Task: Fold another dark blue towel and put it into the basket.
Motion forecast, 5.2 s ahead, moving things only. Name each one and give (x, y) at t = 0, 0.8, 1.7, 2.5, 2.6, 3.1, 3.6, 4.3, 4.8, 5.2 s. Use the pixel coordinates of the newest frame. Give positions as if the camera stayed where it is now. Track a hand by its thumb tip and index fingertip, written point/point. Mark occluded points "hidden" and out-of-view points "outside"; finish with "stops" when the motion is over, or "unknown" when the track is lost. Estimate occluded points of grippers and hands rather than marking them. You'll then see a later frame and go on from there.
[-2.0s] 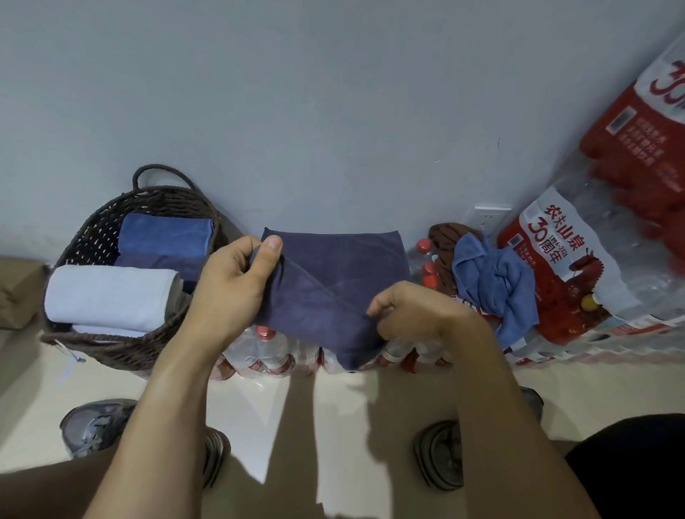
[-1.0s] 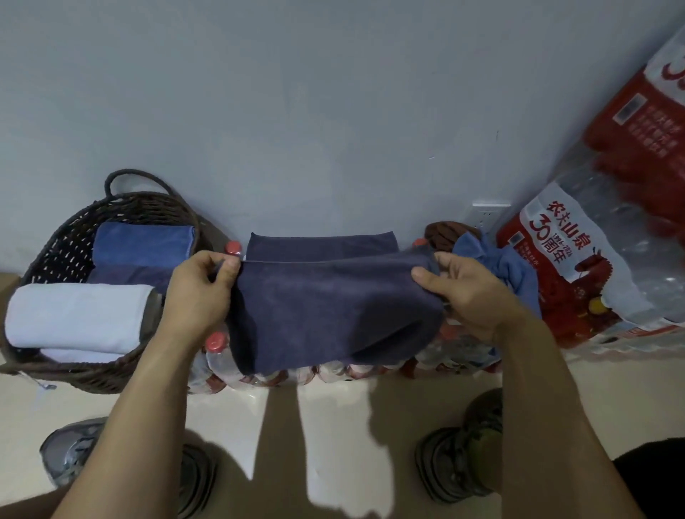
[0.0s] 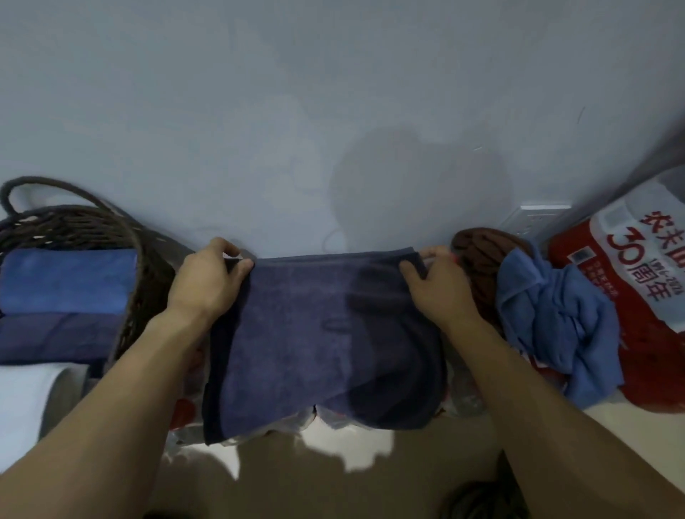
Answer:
dark blue towel: (326, 340) (328, 335) (325, 331) (325, 357) (326, 354) (328, 361) (327, 377) (306, 374) (303, 367) (299, 364)
left hand: (250, 258)/(236, 256) (238, 254)/(240, 252) (245, 256)/(219, 252) (246, 434)/(209, 410) (236, 427)/(212, 409) (195, 399)/(186, 407) (203, 403)/(195, 421) (217, 467)/(200, 502) (193, 463)/(185, 463) (193, 454)/(183, 453)
right hand: (404, 262)/(417, 257) (421, 247)/(417, 253) (413, 249)/(426, 261) (401, 442)/(421, 474) (402, 441)/(423, 474) (461, 399)/(464, 416) (457, 415)/(472, 432) (225, 305)/(227, 272) (225, 299)/(222, 257) (232, 265)/(237, 255)

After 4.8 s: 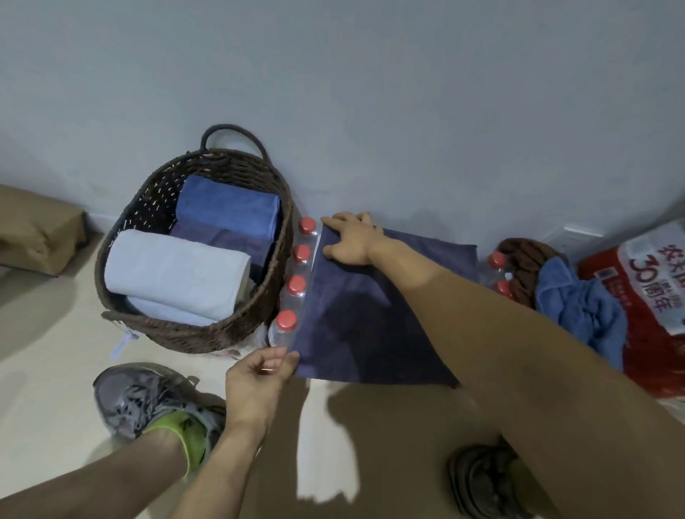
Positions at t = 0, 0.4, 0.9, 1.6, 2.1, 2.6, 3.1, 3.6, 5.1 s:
dark blue towel: (380, 308) (374, 307) (373, 305) (388, 304) (392, 301) (391, 303) (393, 297) (393, 303) (399, 297)
left hand: (295, 355)/(290, 353) (291, 351)/(282, 350) (300, 352)/(286, 375) (359, 253)/(344, 225) (359, 255)/(345, 224) (365, 255)/(349, 224) (430, 339)/(432, 335) (439, 379)/(452, 338) (448, 327)/(449, 333)
right hand: (326, 247)/(324, 217) (331, 224)/(332, 219) (331, 224)/(344, 205) (451, 262)/(468, 261) (467, 246)/(472, 255) (477, 243)/(491, 251) (483, 353)/(483, 367) (471, 363)/(459, 365) (471, 342)/(468, 294)

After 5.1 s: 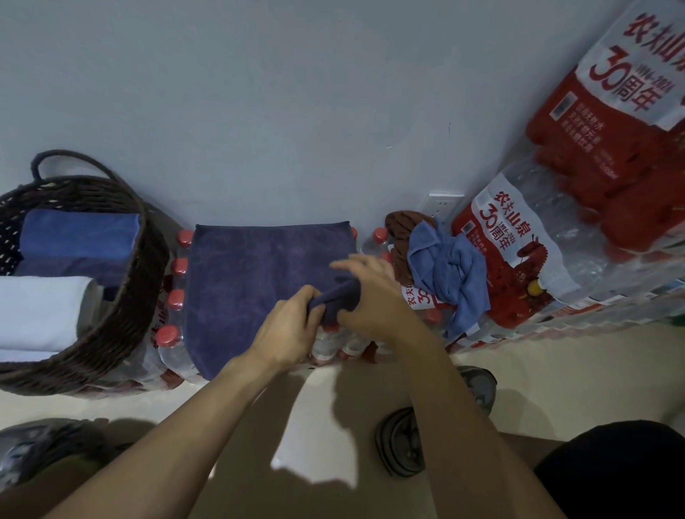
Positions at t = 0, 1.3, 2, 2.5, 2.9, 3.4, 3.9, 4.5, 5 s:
dark blue towel: (265, 287) (281, 300) (284, 296) (282, 295) (282, 294) (291, 305) (301, 308) (314, 302) (279, 303)
left hand: (320, 304)/(322, 309) (189, 341)/(191, 343) (198, 287)/(200, 299) (196, 285)/(192, 284) (199, 287)/(182, 308) (208, 339)/(202, 343) (253, 302)/(244, 277) (272, 308)/(256, 271) (245, 282)/(253, 283)
right hand: (340, 312)/(331, 270) (384, 295)/(381, 305) (350, 247)/(353, 256) (362, 261)/(363, 259) (359, 261)/(367, 266) (364, 288)/(375, 293) (362, 278)/(370, 287) (381, 272)/(392, 284) (290, 252)/(317, 268)

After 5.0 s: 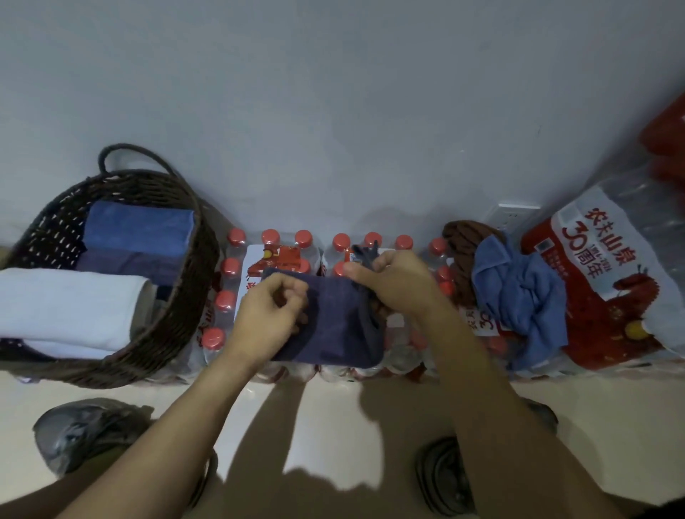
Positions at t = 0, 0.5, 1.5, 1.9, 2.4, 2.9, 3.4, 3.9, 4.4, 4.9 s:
dark blue towel: (330, 319) (294, 314) (313, 300) (354, 313) (386, 322) (385, 322) (382, 317) (388, 316) (390, 318) (384, 316)
left hand: (295, 292)/(303, 294) (275, 308)/(275, 297) (314, 272)/(310, 248) (326, 260)/(345, 234) (358, 309)/(348, 271) (376, 369)/(370, 326) (363, 360)/(365, 324) (371, 328)/(358, 312) (360, 306)/(348, 306) (356, 294)/(344, 299)
right hand: (346, 265)/(374, 285) (300, 306)/(297, 286) (331, 293)/(340, 267) (383, 298)/(381, 293) (415, 280)/(430, 265) (409, 331)/(411, 293) (379, 383)/(379, 333) (407, 338)/(409, 315) (414, 312)/(420, 295) (413, 291)/(422, 289)

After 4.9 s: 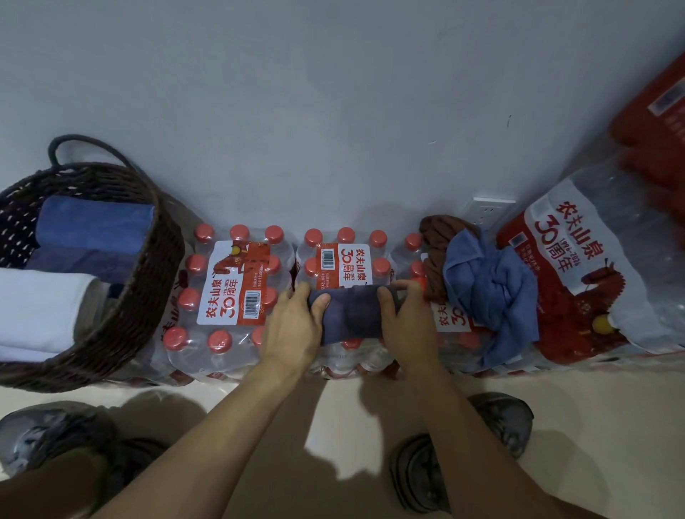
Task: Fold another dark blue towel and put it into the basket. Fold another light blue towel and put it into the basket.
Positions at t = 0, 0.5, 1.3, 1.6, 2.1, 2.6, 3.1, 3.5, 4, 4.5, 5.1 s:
dark blue towel: (353, 312) (354, 314) (420, 362) (158, 315) outside outside outside outside outside stops
light blue towel: (491, 289) (491, 289) (491, 289) (491, 289) (491, 289) (491, 289) (491, 289) (491, 289) (491, 289) (492, 283) (464, 286)
left hand: (323, 291)/(312, 296) (328, 293)/(312, 305) (379, 281)/(389, 264) (217, 230)/(235, 221) outside/(19, 188) (13, 245)/(30, 227) (51, 259)/(68, 247) (47, 254)/(59, 250) (384, 266)/(368, 277) (479, 290)/(461, 246) (470, 229)/(468, 251)
right hand: (383, 287)/(393, 285) (382, 288)/(391, 292) (350, 329)/(347, 249) (252, 284)/(257, 269) (86, 196)/(103, 187) (94, 240)/(115, 225) (51, 293)/(81, 274) (95, 282)/(96, 263) (483, 280)/(486, 279) (493, 311)/(520, 273) (487, 237)/(481, 253)

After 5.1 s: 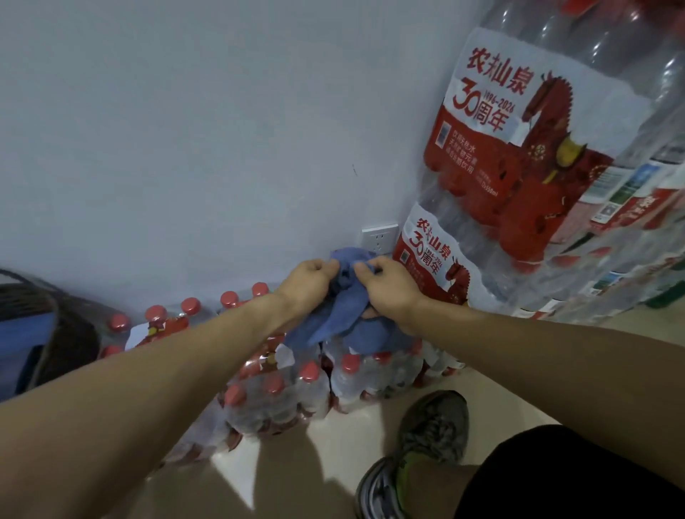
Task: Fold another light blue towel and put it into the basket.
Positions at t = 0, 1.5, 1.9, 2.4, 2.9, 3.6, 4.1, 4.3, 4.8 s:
light blue towel: (348, 308) (134, 349) (157, 327) (176, 354) (151, 341) (199, 357) (222, 383) (228, 374) (234, 370)
left hand: (339, 260)/(341, 278) (91, 246)/(69, 280) (40, 218)/(28, 259) (147, 271)/(158, 221) (108, 256)/(112, 275) (135, 334)/(146, 345) (152, 341)/(126, 349) (156, 320)/(135, 339) (154, 306)/(148, 326)
right hand: (354, 263)/(358, 277) (157, 317)/(170, 307) (172, 278)/(202, 283) (138, 274)/(183, 286) (195, 312)/(212, 287) (242, 336)/(252, 322) (274, 334)/(285, 336) (284, 303)/(297, 308) (300, 276)/(287, 270)

